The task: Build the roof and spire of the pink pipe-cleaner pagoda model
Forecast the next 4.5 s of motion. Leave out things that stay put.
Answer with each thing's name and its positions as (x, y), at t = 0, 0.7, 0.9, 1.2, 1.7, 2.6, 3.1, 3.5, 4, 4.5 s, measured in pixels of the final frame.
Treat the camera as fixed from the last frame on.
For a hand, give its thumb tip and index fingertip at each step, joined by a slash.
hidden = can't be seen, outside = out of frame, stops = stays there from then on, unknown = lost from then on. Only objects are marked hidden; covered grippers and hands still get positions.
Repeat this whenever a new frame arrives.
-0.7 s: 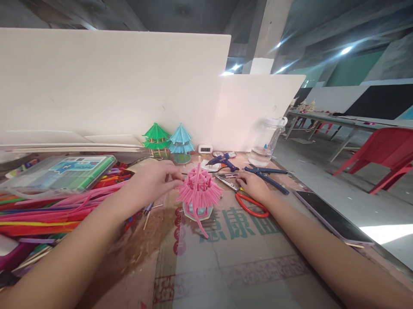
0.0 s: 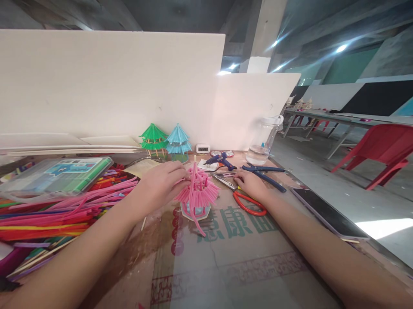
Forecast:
left hand: (188, 180)/(187, 183) (162, 150)/(160, 149) (182, 167)/(184, 157) (189, 173)/(195, 165) (191, 175)/(196, 169) (198, 156)/(198, 157) stops
right hand: (236, 178)/(233, 181) (214, 164)/(209, 164) (201, 168)/(198, 164) (198, 171)/(193, 172) (201, 162)/(201, 167) (199, 167)/(198, 168) (201, 165)/(199, 170) (205, 162)/(203, 165) (210, 165)/(208, 167) (217, 156)/(222, 162)

